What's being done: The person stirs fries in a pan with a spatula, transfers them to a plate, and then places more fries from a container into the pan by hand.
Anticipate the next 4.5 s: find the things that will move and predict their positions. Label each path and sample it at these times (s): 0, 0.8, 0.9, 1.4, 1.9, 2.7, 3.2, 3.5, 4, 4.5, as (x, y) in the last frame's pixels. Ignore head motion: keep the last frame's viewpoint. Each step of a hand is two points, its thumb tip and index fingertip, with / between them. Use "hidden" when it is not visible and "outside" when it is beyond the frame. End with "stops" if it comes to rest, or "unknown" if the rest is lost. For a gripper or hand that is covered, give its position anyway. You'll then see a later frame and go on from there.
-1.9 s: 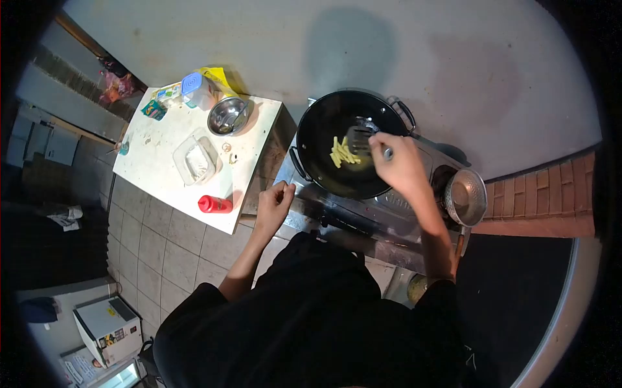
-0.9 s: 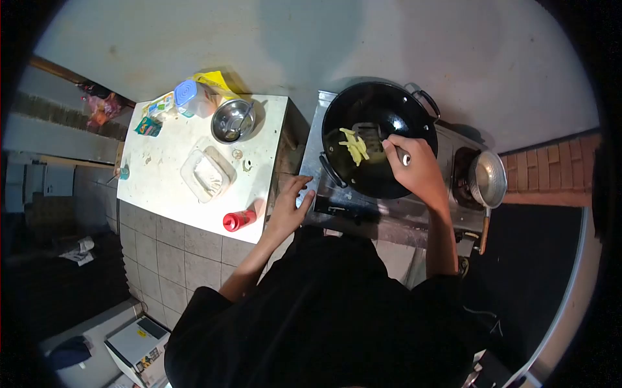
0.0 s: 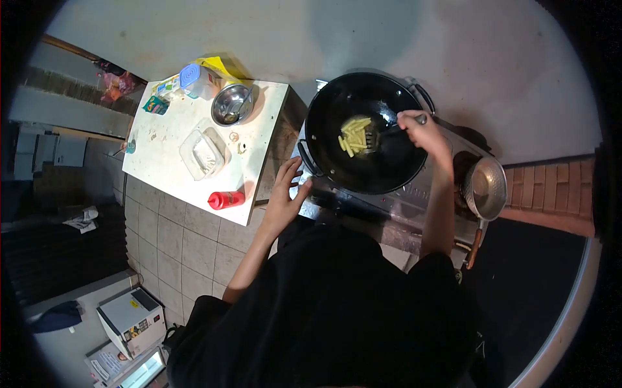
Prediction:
slotted metal spatula: (384, 133) (397, 126) (408, 125) (376, 130) (362, 130) (379, 136) (366, 140) (392, 129) (382, 134) (370, 135)
bunch of yellow fries: (354, 136) (366, 137) (367, 136) (347, 135) (356, 141) (346, 137) (353, 149) (362, 146) (352, 139) (350, 149)
right hand: (401, 117)/(406, 131) (408, 130)/(409, 130) (423, 113)/(424, 118) (391, 115)/(391, 125) (377, 150)/(379, 151) (389, 116)/(393, 129) (372, 142)/(373, 145) (402, 118)/(400, 118) (394, 111)/(398, 124) (380, 116)/(382, 126)

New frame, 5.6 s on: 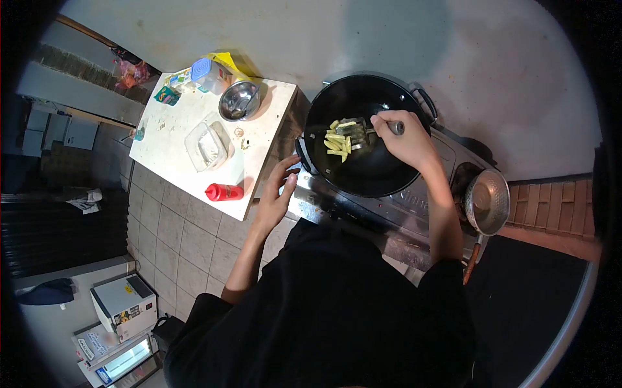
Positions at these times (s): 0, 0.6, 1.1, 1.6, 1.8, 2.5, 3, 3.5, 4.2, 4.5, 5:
slotted metal spatula: (363, 132) (395, 126) (392, 127) (349, 134) (365, 132) (390, 133) (354, 132) (405, 129) (358, 129) (349, 131) (397, 118)
bunch of yellow fries: (338, 140) (361, 140) (360, 139) (337, 144) (356, 151) (359, 141) (347, 148) (361, 142) (338, 137) (338, 141) (360, 142)
right hand: (375, 118)/(379, 126) (405, 123)/(408, 126) (400, 103)/(406, 118) (362, 142)/(365, 145) (378, 133)/(379, 135) (398, 108)/(405, 123) (364, 125)/(370, 132) (409, 100)/(419, 113) (365, 113)/(367, 121) (352, 121)/(356, 127) (404, 99)/(405, 104)

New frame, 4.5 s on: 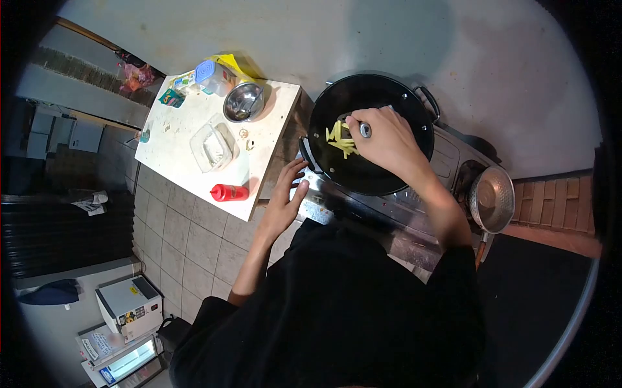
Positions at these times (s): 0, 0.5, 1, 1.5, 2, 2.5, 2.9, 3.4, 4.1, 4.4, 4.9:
slotted metal spatula: (351, 129) (399, 115) (379, 130) (355, 131) (412, 134) (356, 132) (357, 138) (410, 135) (359, 143) (358, 140) (404, 128)
bunch of yellow fries: (340, 139) (362, 139) (352, 139) (346, 148) (361, 143) (341, 141) (349, 153) (360, 144) (338, 141) (340, 150) (359, 141)
right hand: (354, 118)/(358, 124) (405, 96)/(406, 101) (390, 109)/(395, 122) (367, 124)/(369, 127) (416, 108)/(421, 118) (372, 121)/(375, 130) (369, 135)/(372, 139) (418, 108)/(423, 117) (364, 138)/(369, 146) (368, 146)/(372, 149) (412, 107)/(422, 120)

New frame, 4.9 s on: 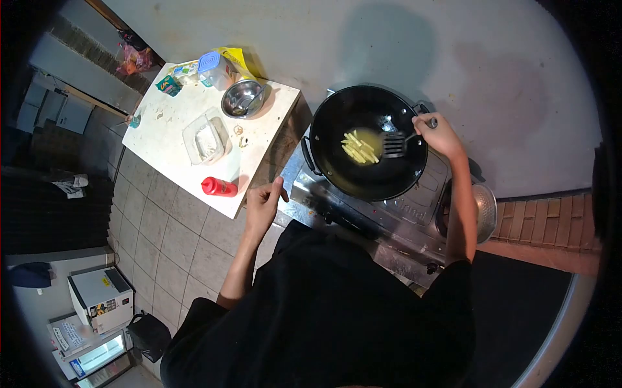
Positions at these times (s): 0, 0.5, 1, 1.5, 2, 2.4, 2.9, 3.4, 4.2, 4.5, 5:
slotted metal spatula: (403, 140) (363, 143) (363, 144) (383, 155) (378, 162) (372, 159) (401, 143) (371, 154) (397, 150) (365, 155) (384, 147)
bunch of yellow fries: (360, 147) (343, 145) (356, 158) (353, 151) (354, 149) (357, 149) (362, 148) (350, 148) (364, 147) (344, 150) (368, 147)
left hand: (281, 178)/(285, 199) (284, 177)/(288, 198) (285, 178)/(288, 198) (283, 179)/(286, 199) (290, 186)/(291, 206) (288, 185)/(290, 206) (288, 183)/(291, 204) (289, 184)/(292, 204) (291, 180)/(293, 200) (293, 180)/(294, 201) (295, 183)/(296, 203)
right hand: (414, 121)/(421, 134) (375, 136)/(377, 143) (375, 142)/(377, 147) (408, 148)/(408, 164) (390, 184)/(389, 180) (383, 186)/(381, 182) (409, 168)/(408, 164) (379, 176)/(379, 176) (399, 170)/(398, 170) (378, 179)/(376, 180) (388, 189)/(386, 186)

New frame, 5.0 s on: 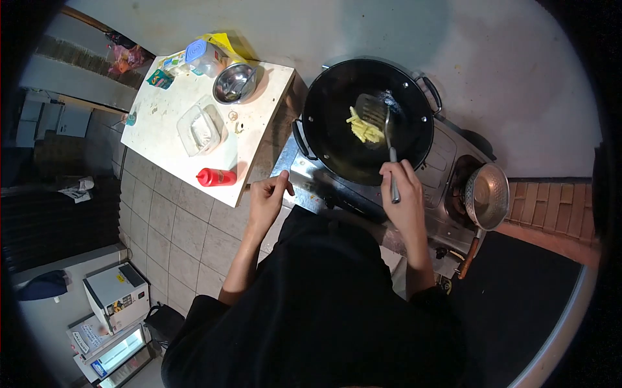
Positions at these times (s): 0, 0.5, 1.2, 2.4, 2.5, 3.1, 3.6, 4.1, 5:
slotted metal spatula: (382, 127) (402, 130) (372, 139) (386, 131) (397, 130) (367, 133) (345, 131) (403, 138) (367, 113)
bunch of yellow fries: (363, 127) (362, 128) (355, 135) (363, 127) (366, 123) (343, 123) (321, 116) (346, 126) (337, 132)
left hand: (286, 172)/(290, 192) (283, 173)/(288, 194) (291, 171)/(296, 192) (297, 164)/(299, 187) (293, 166)/(295, 189) (270, 147)/(274, 170) (280, 148)/(278, 171) (289, 152)/(291, 175) (256, 159)/(268, 180)
right hand: (388, 174)/(386, 171) (406, 160)/(406, 157) (380, 188)/(378, 186) (387, 180)/(386, 177) (399, 167)/(398, 165) (375, 159)/(372, 161) (341, 173)/(342, 173) (425, 108)/(430, 129) (379, 111)/(380, 110)

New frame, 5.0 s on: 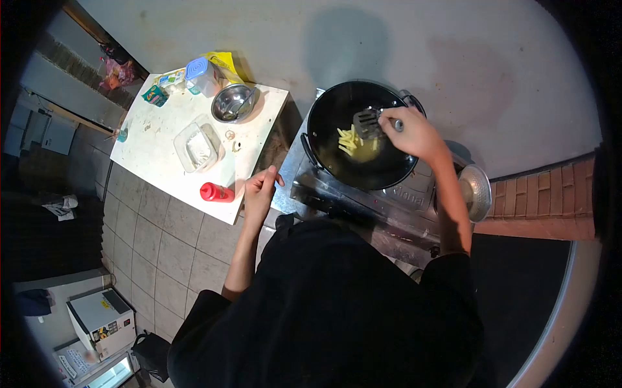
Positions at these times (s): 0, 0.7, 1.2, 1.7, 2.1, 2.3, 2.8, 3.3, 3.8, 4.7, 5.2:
slotted metal spatula: (374, 123) (370, 129) (368, 124) (388, 141) (363, 124) (361, 122) (397, 131) (361, 129) (358, 126) (375, 142) (369, 145)
bunch of yellow fries: (349, 140) (342, 133) (347, 143) (353, 140) (338, 126) (342, 127) (352, 135) (335, 130) (348, 144) (360, 143) (359, 141)
left hand: (273, 166)/(283, 187) (271, 168)/(280, 184) (272, 171)/(279, 173) (270, 170)/(277, 173) (270, 170)/(277, 173) (271, 170)/(278, 172) (267, 170)/(273, 171) (274, 165)/(280, 168) (272, 167)/(279, 170) (280, 167)/(286, 170) (283, 167)/(289, 170)
right hand: (385, 121)/(383, 120) (391, 119)/(393, 128) (383, 117)/(382, 119) (404, 120)/(407, 127) (381, 114)/(378, 122) (372, 114)/(370, 118) (405, 113)/(408, 122) (381, 122)/(380, 129) (373, 129)/(372, 128) (383, 169)/(385, 168) (376, 174)/(375, 173)

